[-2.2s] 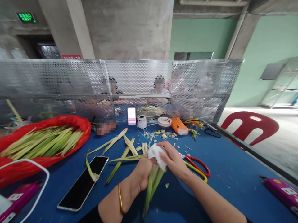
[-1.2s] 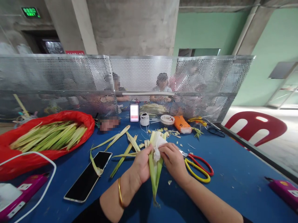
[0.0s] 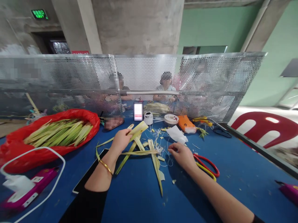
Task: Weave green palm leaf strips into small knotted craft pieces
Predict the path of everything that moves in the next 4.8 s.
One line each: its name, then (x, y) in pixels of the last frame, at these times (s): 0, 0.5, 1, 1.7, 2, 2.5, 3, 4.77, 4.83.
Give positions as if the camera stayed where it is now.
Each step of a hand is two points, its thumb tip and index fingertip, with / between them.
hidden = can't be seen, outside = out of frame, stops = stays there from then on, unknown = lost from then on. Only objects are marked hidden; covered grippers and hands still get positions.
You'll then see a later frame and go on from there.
wide green leaf: (134, 133) (128, 138) (113, 147) (116, 146) stops
thin white string: (169, 155) (162, 151) (168, 153) (167, 152) (168, 161) (147, 187) (142, 220) (186, 165) (184, 167)
left hand: (132, 135)/(136, 133) (128, 137)/(131, 138) (131, 135)/(133, 132) (152, 147)/(154, 148) (163, 150)/(166, 159) (147, 144)/(146, 150) (139, 168)/(139, 189) (159, 140)/(161, 134) (172, 147)/(175, 142)
right hand: (169, 149)/(168, 150) (165, 151)/(164, 153) (172, 141)/(173, 144) (171, 145)/(171, 151) (171, 162)/(173, 168) (196, 193)/(192, 195) (192, 170)/(187, 167) (182, 141)/(183, 148) (179, 143)/(181, 150)

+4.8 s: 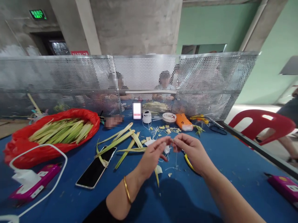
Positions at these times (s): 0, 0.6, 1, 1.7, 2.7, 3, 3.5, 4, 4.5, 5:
wide green leaf: (116, 143) (116, 143) (116, 143) (116, 143) (116, 143) (116, 143) (116, 143) (116, 143) (116, 143) (123, 138)
red and yellow scissors: (189, 160) (189, 160) (191, 158) (187, 179) (190, 182) (195, 183) (186, 160) (192, 160) stops
thin white string: (176, 159) (168, 154) (163, 153) (157, 151) (163, 155) (162, 156) (165, 157) (171, 158) (224, 147) (226, 149)
left hand: (167, 142)/(170, 138) (166, 148)/(167, 156) unknown
right hand: (173, 139)/(175, 145) (183, 146)/(183, 149) (195, 162)/(191, 149) (195, 164)/(175, 179) (194, 165)/(182, 177) (196, 165)/(181, 169) (186, 156)/(185, 156) (169, 158)/(175, 167) (230, 142)/(226, 146) (232, 137)/(236, 131)

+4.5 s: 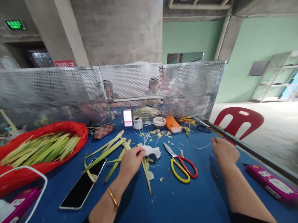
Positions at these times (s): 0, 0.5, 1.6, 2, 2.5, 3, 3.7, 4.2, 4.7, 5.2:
wide green leaf: (106, 154) (115, 148) (149, 145) (152, 146) (152, 147) (147, 143) (147, 147) (147, 147) (148, 147) (149, 145)
thin white string: (205, 146) (200, 150) stops
left hand: (144, 150)/(147, 153) (116, 149)/(116, 150) (158, 153)/(155, 155) (156, 154)/(157, 153) (154, 156)/(155, 154) (158, 157)/(153, 151) (157, 155)/(156, 153) (158, 161)/(156, 156) (161, 165)/(160, 159) (161, 168)/(161, 163)
right hand: (214, 140)/(212, 145) (214, 136)/(218, 130) (153, 158)/(154, 161) (155, 158)/(156, 153) (155, 155)/(156, 154) (156, 161)/(156, 159) (154, 158)/(158, 163) (154, 162)/(159, 164) (155, 161)/(159, 165) (156, 166)/(160, 168)

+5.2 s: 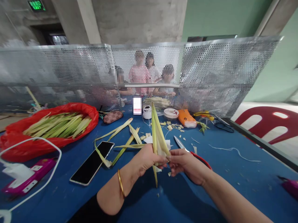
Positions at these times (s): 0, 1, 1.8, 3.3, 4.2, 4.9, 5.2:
wide green leaf: (158, 135) (166, 132) (172, 134) (146, 146) (142, 146) (153, 153) (157, 142)
narrow pale leaf strip: hidden hidden (201, 143) (175, 136) (166, 148) (161, 138) (161, 138)
left hand: (170, 162)/(169, 156) (164, 148)/(165, 150) (157, 144)/(158, 147) (147, 132)/(148, 135) (142, 132)/(142, 133) (155, 139)/(153, 139) (166, 145)/(164, 144)
right hand: (164, 159)/(169, 162) (165, 150)/(168, 160) (217, 148)/(228, 167) (198, 140)/(213, 154) (182, 157)/(187, 167) (153, 175)/(158, 177) (161, 155)/(164, 161)

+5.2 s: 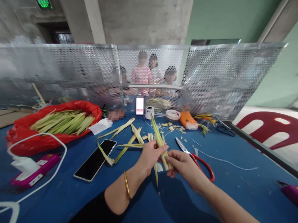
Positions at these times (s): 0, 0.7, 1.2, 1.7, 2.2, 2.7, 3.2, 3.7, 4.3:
wide green leaf: (159, 142) (180, 149) (178, 156) (169, 173) (171, 177) (167, 177) (164, 177) (163, 181) (165, 176)
narrow pale leaf strip: hidden hidden hidden hidden hidden hidden hidden (170, 156) (166, 149)
left hand: (168, 145)/(166, 144) (174, 143)/(180, 145) (178, 163)/(177, 151) (175, 148)/(170, 150) (172, 149)/(171, 155) (171, 146)/(168, 152) (167, 144)/(166, 150) (163, 141)/(161, 147) (159, 134)/(156, 143)
right hand: (163, 155)/(166, 160) (178, 150)/(181, 153) (182, 161)/(188, 162) (172, 151)/(175, 152) (171, 149)/(172, 152) (168, 152)/(172, 153) (165, 156)/(168, 157) (162, 163)/(165, 162) (161, 165)/(164, 166)

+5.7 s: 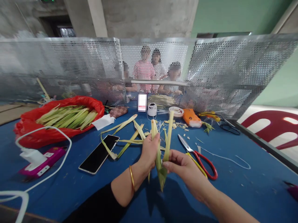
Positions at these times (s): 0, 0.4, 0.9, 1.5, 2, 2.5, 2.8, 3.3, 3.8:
wide green leaf: (158, 157) (153, 145) (159, 154) (177, 170) (174, 171) (173, 173) (171, 174) (173, 174) (170, 172)
narrow pale leaf strip: (169, 139) (188, 127) (178, 140) (177, 133) stops
left hand: (161, 131)/(158, 139) (155, 129)/(153, 136) (166, 133)/(162, 143) (181, 147)/(180, 152) (177, 145)/(175, 144) (177, 144)/(175, 148) (176, 144)/(173, 151) (175, 143)/(174, 149) (174, 142)/(174, 147)
right hand: (161, 163)/(162, 164) (182, 145)/(183, 146) (184, 146)/(185, 149) (176, 145)/(178, 145) (174, 146)/(174, 143) (174, 143)/(175, 146) (171, 145)/(173, 149) (173, 145)/(174, 147) (169, 149)/(170, 149)

